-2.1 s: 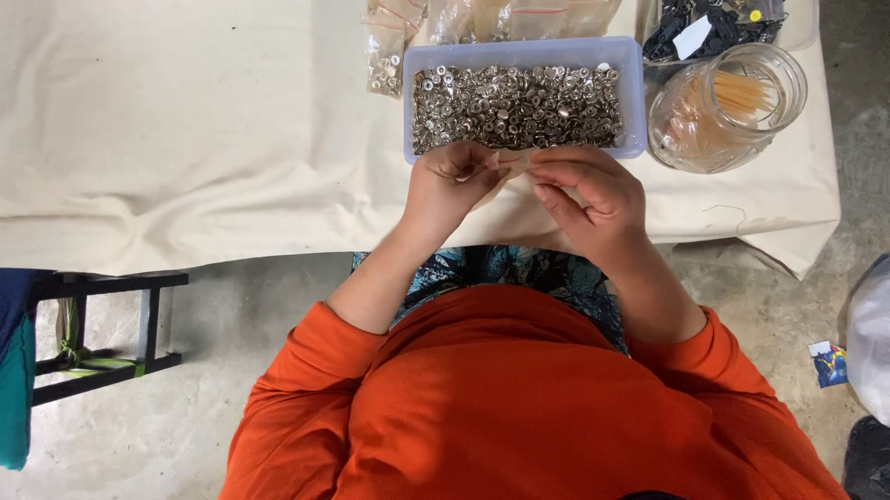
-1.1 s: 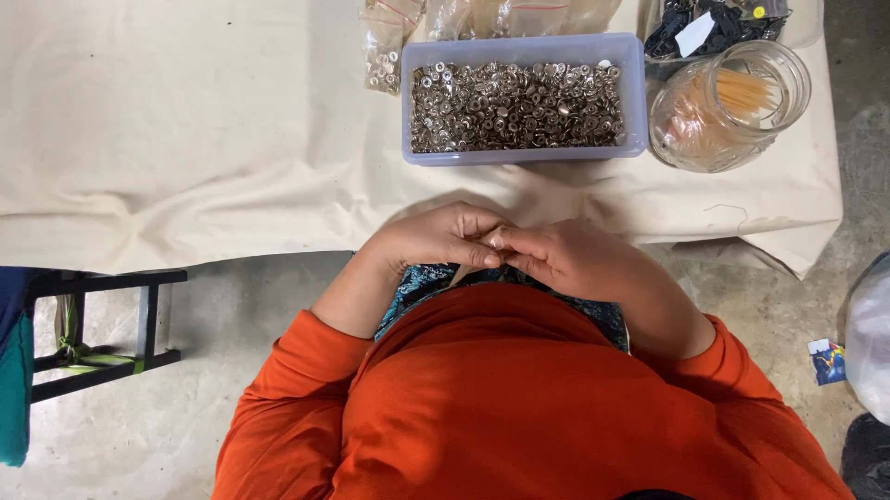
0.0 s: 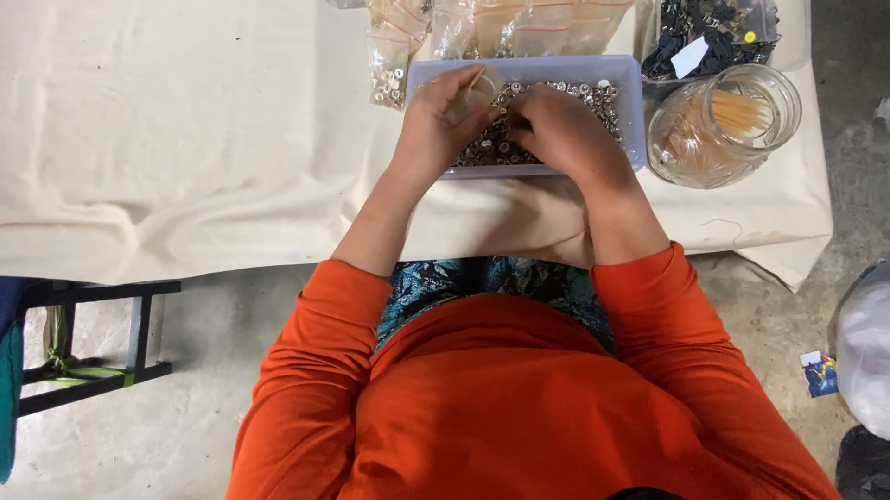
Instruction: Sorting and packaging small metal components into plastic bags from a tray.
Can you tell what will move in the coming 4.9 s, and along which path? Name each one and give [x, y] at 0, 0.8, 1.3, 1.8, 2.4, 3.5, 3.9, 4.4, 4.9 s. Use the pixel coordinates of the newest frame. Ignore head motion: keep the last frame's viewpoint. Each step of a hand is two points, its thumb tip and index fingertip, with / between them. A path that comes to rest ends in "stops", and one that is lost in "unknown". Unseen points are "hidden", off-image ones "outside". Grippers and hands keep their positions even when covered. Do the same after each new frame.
small clear zip bag: [473, 99] [488, 108] [489, 109] stops
left hand: [495, 111]/[486, 69] [500, 130]/[496, 85] [501, 131]/[497, 87] [501, 132]/[498, 91] [503, 133]/[495, 90] [499, 132]/[499, 96] [499, 134]/[496, 92] [500, 134]/[500, 94] [499, 132]/[505, 99]
right hand: [516, 133]/[515, 133] [537, 104]/[536, 98] [520, 103]/[515, 90] [518, 105]/[517, 101] [519, 99]/[515, 96] [523, 137]/[521, 106] [533, 112]/[529, 114] [542, 103]/[538, 99] [508, 95]/[499, 93]

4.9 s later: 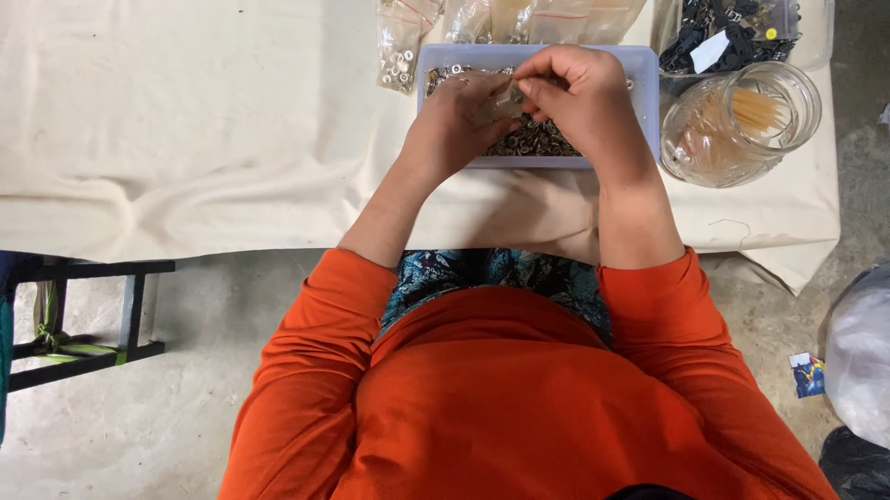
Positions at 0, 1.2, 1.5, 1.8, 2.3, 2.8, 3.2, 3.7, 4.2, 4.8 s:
left hand: [512, 121]/[520, 86] [511, 124]/[516, 86] [512, 123]/[515, 88] [512, 122]/[515, 91] [515, 121]/[517, 88] [510, 120]/[512, 97] [511, 122]/[512, 89] [513, 124]/[511, 82] [509, 123]/[509, 102] [513, 121]/[511, 84]
right hand: [525, 83]/[515, 80] [534, 112]/[526, 97] [534, 98]/[532, 101] [537, 82]/[534, 83] [533, 86]/[530, 80] [536, 127]/[529, 117] [541, 90]/[543, 88] [535, 91]/[536, 86] [527, 103]/[525, 103] [551, 82]/[536, 78]

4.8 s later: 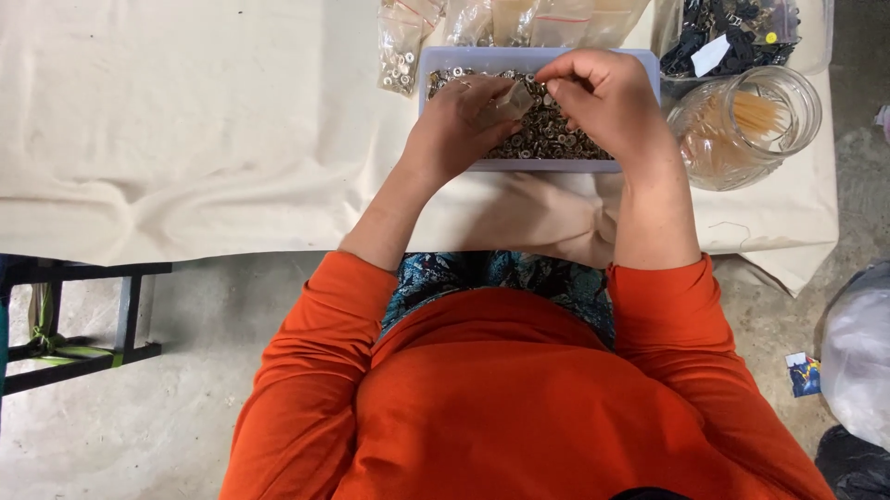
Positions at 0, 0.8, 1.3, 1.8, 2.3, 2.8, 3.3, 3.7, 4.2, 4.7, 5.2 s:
right hand: [554, 85]/[539, 81] [533, 79]/[524, 74] [539, 90]/[531, 80] [541, 90]/[540, 87] [546, 142]/[543, 119] [560, 93]/[548, 84] [544, 70]/[540, 66] [529, 85]/[524, 76] [534, 96]/[528, 89] [538, 124]/[534, 100] [540, 94]/[551, 98]

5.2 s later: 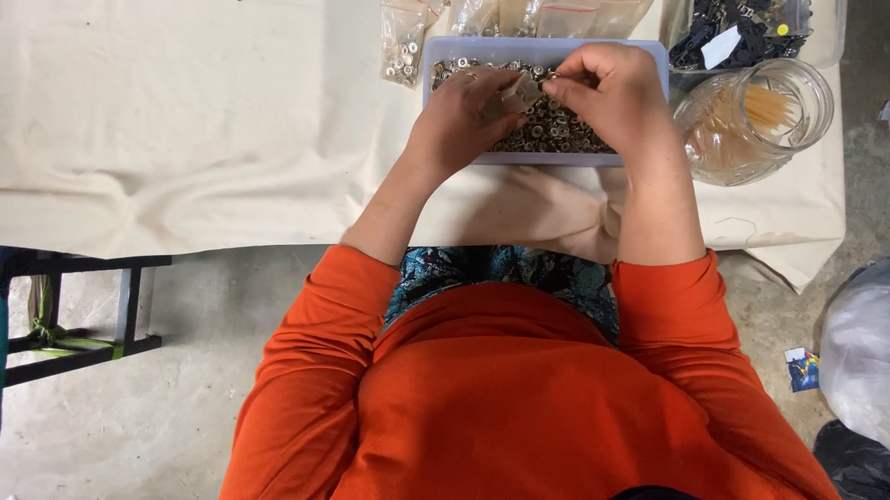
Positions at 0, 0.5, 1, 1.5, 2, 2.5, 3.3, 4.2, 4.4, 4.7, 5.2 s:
left hand: [521, 118]/[516, 76] [519, 120]/[516, 94] [520, 120]/[525, 85] [517, 119]/[519, 87] [522, 118]/[520, 84] [519, 118]/[523, 80] [520, 119]/[519, 84] [521, 120]/[522, 81] [521, 119]/[516, 83] stops
right hand: [546, 86]/[557, 89] [550, 70]/[543, 65] [544, 84]/[535, 76] [544, 84]/[538, 77] [539, 94]/[526, 87] [536, 94]/[519, 84] [563, 85]/[550, 74] [538, 84]/[532, 75] [552, 106]/[555, 89] [562, 105]/[553, 106] [560, 102]/[553, 98]

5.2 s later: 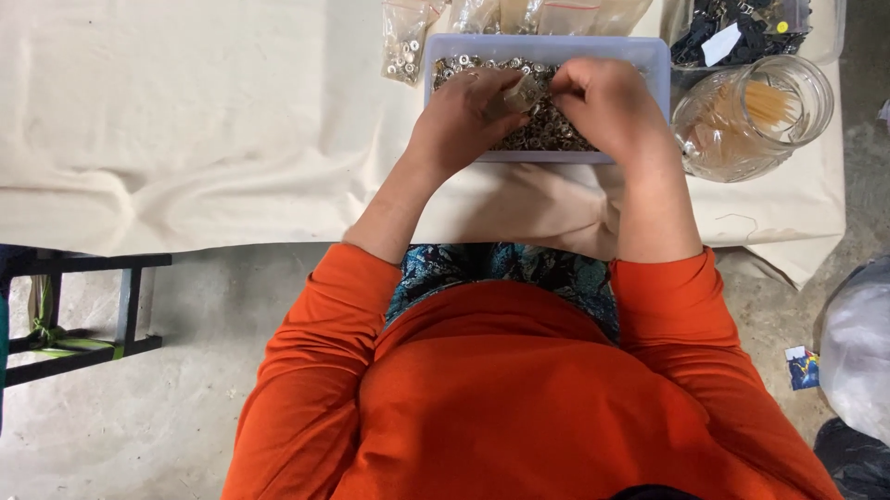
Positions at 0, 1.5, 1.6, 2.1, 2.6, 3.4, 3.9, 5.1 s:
small clear zip bag: [517, 94] [518, 93] [520, 93] [519, 94] [514, 98] [517, 82] [391, 12] [417, 36]
left hand: [521, 117]/[518, 83] [522, 116]/[519, 78] [523, 116]/[519, 79] [524, 118]/[517, 75] [526, 114]/[520, 77] [528, 121]/[519, 113] [407, 54]/[416, 41] [397, 74]/[388, 43]
right hand: [561, 99]/[554, 95] [551, 120]/[550, 117] [551, 105]/[553, 105] [546, 77]/[541, 74] [535, 109]/[525, 98] [533, 81]/[541, 85] [575, 120]/[584, 83] [509, 190]/[524, 193]

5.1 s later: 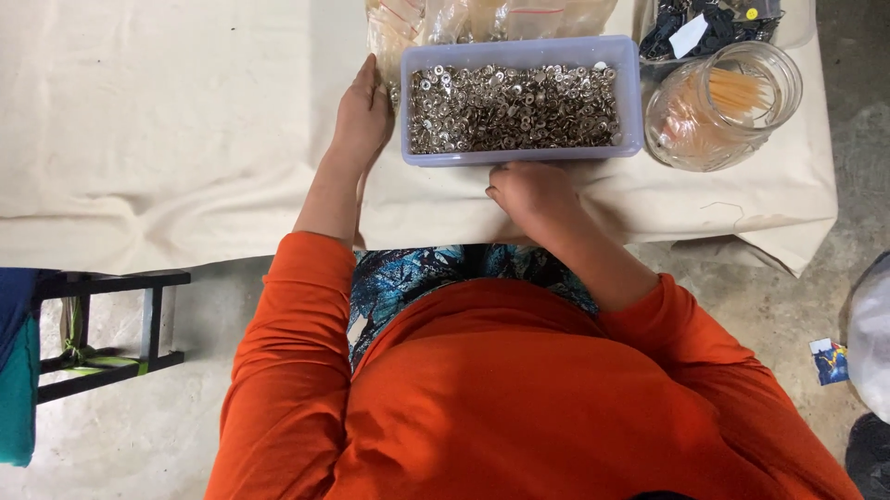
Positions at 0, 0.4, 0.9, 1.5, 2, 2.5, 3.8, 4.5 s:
small clear zip bag: hidden hidden hidden hidden [751, 59] [802, 52] [504, 172] [507, 187]
left hand: [379, 85]/[369, 57] [400, 83]/[365, 34] [471, 130]/[457, 77] [470, 128]/[465, 99] [470, 128]/[465, 102] [482, 135]/[477, 97] [516, 183]/[512, 174] [510, 190]/[516, 181]
right hand: [493, 190]/[508, 192] [521, 196]/[519, 197] [671, 98]/[667, 98] [743, 100]/[725, 100] [798, 59]/[780, 51] [848, 58]/[848, 41] [521, 181]/[520, 161] [523, 190]/[522, 189]

